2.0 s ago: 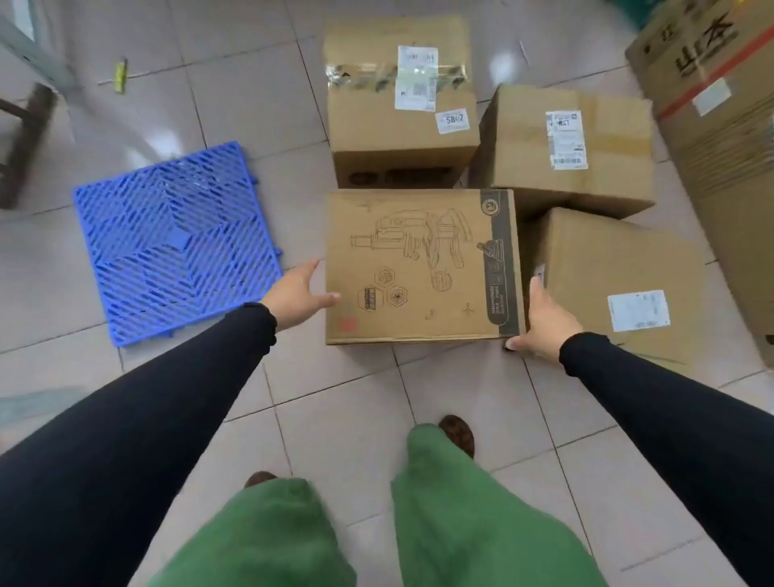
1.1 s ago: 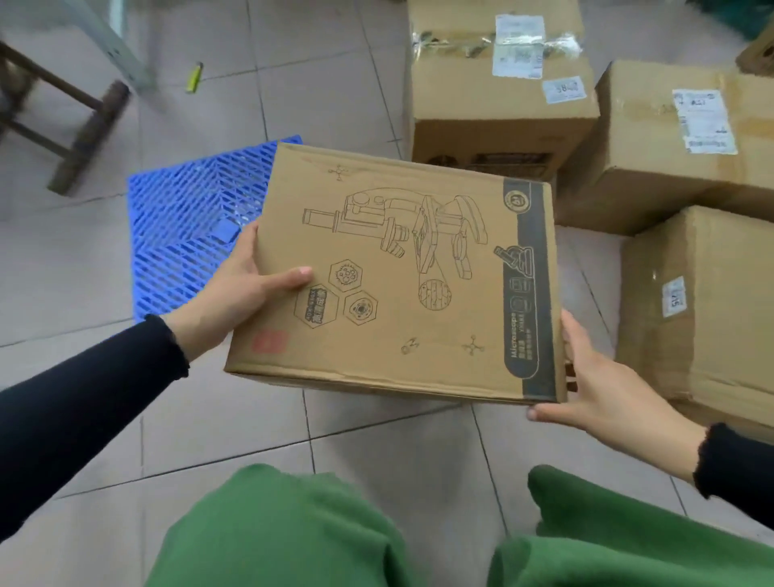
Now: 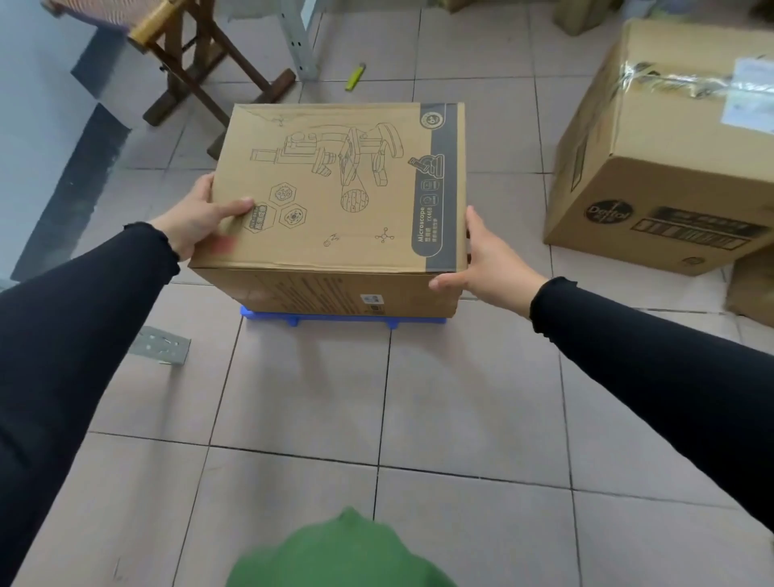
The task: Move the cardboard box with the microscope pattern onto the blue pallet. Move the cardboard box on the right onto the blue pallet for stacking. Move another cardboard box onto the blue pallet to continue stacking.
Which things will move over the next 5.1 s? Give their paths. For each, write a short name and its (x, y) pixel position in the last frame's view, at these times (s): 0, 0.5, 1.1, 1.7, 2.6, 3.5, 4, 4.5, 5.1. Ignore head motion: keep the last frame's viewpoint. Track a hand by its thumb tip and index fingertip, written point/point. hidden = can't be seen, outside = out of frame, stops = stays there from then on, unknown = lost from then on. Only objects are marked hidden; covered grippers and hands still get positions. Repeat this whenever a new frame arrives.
cardboard box with microscope drawing: (335, 208) (334, 269) stops
creased flat cardboard box with white label: outside outside outside outside outside (316, 110) (345, 197) stops
left hand: (255, 205)/(229, 184) (426, 199)/(417, 138) outside outside outside (183, 85)/(154, 44) (211, 96)/outside outside outside
right hand: (428, 285)/(450, 211) (587, 289)/(613, 202) outside outside outside (443, 222)/(503, 134) (516, 221)/(547, 134) outside outside

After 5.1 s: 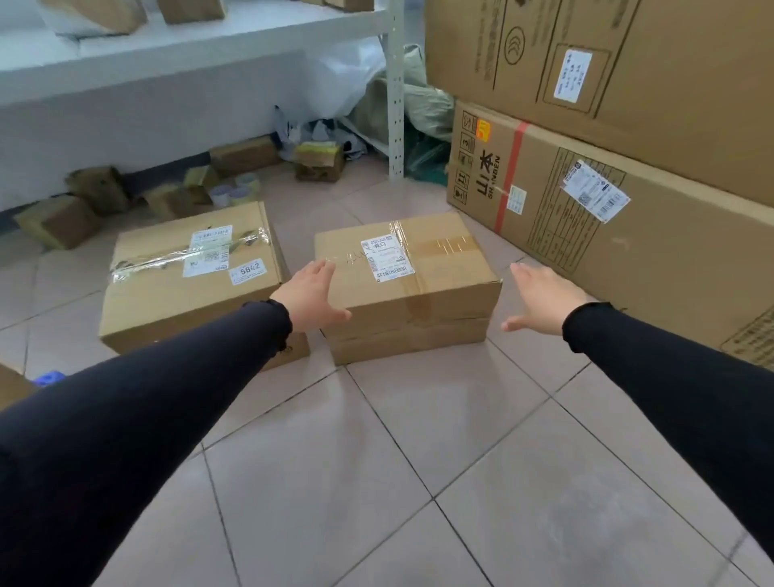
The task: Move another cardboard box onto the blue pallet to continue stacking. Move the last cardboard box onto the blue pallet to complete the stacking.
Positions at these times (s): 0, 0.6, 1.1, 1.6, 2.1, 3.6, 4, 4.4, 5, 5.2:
cardboard box with brown tape and shipping label: (405, 284) (407, 279) (370, 127) outside outside outside stops
Dettol cardboard box with clear tape: (193, 284) (193, 284) (193, 284) (193, 284) (193, 284) (193, 284) (193, 284) (210, 298) (129, 164) outside
left hand: (351, 311)/(331, 256) (355, 295)/(327, 280) (271, 175)/(232, 157) outside unknown
right hand: (497, 325)/(518, 263) (463, 313)/(488, 293) (429, 174)/(472, 148) outside outside (169, 222)/(188, 153) (287, 317)/(310, 274) (269, 337)/(279, 306) (209, 200)/(230, 174) outside

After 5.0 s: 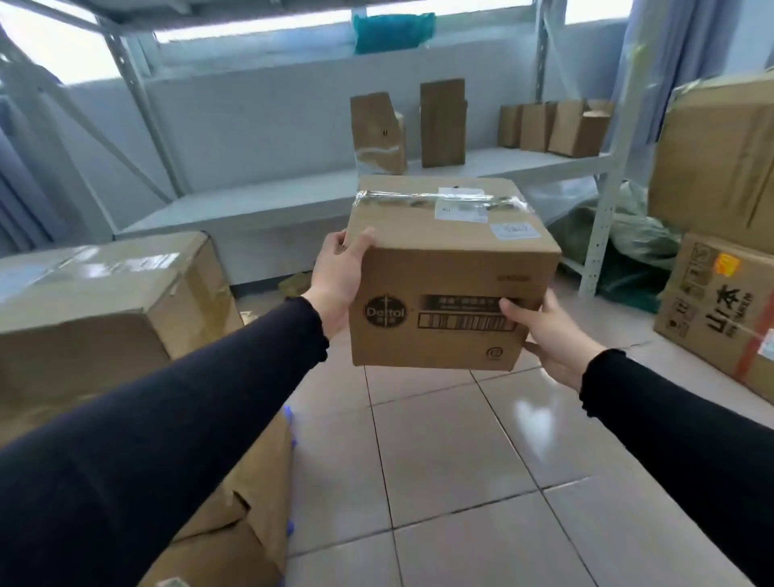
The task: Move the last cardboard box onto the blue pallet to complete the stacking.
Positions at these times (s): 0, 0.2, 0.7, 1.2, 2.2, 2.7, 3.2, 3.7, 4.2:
creased flat cardboard box with white label: (212, 496) (212, 496) (212, 496) (212, 496) (212, 496) (212, 496) (212, 496) (194, 472) (193, 468)
cardboard box with brown tape and shipping label: (109, 321) (109, 321) (109, 321) (109, 321) (119, 395) (113, 377) (84, 386) (59, 375) (59, 375)
Dettol cardboard box with clear tape: (445, 269) (407, 147) outside outside outside stops
left hand: (370, 231)/(361, 236) (282, 47)/(286, 77) outside outside outside outside outside outside (2, 574)/outside
right hand: (500, 303)/(511, 284) (488, 153)/(500, 138) (58, 39)/(119, 34) outside/(43, 100) (78, 314)/(131, 248) (163, 454)/(204, 387) (184, 442)/(199, 394) (171, 528)/(233, 446) (190, 522)/(197, 478)

